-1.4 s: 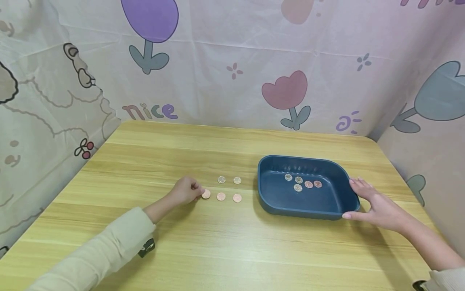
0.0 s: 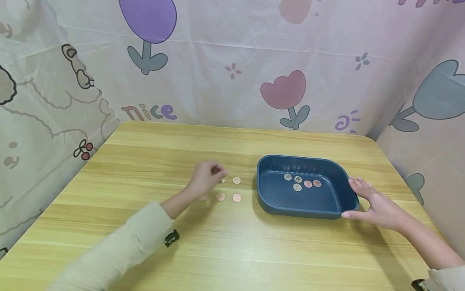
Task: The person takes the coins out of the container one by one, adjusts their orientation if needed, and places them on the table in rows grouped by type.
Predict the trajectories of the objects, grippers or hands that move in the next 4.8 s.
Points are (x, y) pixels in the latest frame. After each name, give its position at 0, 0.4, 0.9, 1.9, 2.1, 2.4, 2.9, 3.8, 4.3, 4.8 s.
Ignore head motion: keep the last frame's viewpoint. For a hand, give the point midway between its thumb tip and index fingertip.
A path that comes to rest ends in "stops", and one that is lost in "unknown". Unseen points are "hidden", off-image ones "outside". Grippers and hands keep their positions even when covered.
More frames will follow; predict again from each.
silver coin: (297, 188) (297, 188) (297, 188) (299, 188) (299, 187) (298, 187) (298, 189) (288, 177) (257, 175) (227, 174)
left hand: (222, 176) (252, 175) (278, 178) (295, 186) (294, 189) (294, 189) (293, 187) (281, 178) (250, 175) (219, 176)

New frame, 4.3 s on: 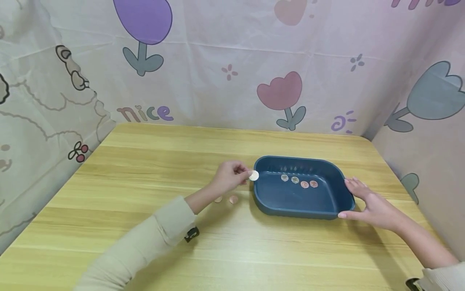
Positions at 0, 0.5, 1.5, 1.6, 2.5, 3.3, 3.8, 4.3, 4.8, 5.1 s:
silver coin: (254, 175) (224, 175) (201, 181) stops
silver coin: (284, 177) (284, 177) (284, 177) (284, 177) (284, 177) (285, 178) (285, 178) (285, 180) (284, 186) (284, 188)
left hand: (246, 176) (215, 177) (190, 183) (190, 183) (240, 178) (286, 180) (285, 175) (283, 182) (281, 189) (281, 189)

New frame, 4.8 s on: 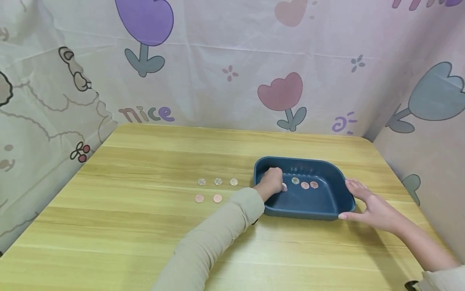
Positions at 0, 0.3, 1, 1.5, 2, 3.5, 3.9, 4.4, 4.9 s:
silver coin: (284, 187) (284, 188) (286, 185) (267, 176) (237, 176) (182, 181) stops
left hand: (281, 190) (282, 190) (281, 184) (260, 176) (229, 177) (170, 183) (171, 179) (194, 159) (236, 158)

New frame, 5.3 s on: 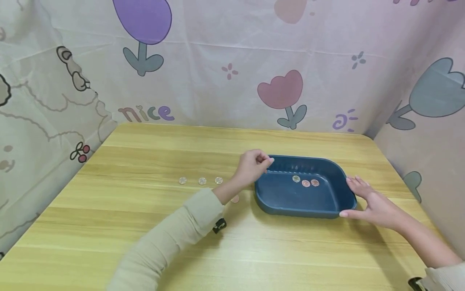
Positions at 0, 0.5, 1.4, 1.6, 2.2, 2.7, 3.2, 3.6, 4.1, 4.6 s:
copper coin: (306, 184) (306, 184) (306, 184) (306, 183) (307, 189) (305, 192) (303, 187) (294, 180) (270, 182) (240, 179)
left hand: (267, 162) (289, 168) (304, 181) (305, 184) (306, 189) (301, 194) (298, 187) (288, 180) (263, 181) (235, 181)

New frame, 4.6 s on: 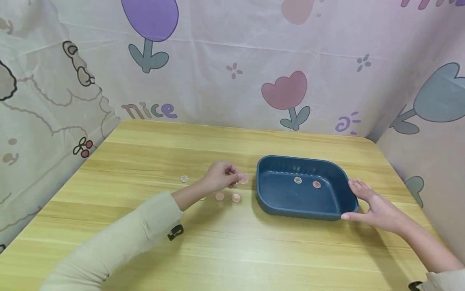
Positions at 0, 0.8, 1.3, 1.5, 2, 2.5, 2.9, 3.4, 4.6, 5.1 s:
copper coin: (243, 178) (192, 189) (182, 194) stops
left hand: (237, 180) (182, 192) (171, 198) (169, 198) (172, 192) (207, 175) (239, 175) (281, 177) (317, 186) (314, 187)

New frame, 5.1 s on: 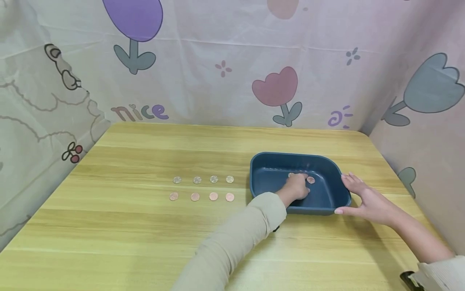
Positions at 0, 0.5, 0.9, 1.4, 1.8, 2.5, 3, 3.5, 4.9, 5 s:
copper coin: (310, 179) (312, 181) (313, 182) (312, 185) (312, 186) (305, 193) (309, 189) (292, 188) (212, 183) (208, 184)
left hand: (307, 184) (312, 183) (314, 177) (308, 182) (307, 184) (299, 193) (302, 189) (286, 190) (204, 186) (199, 185)

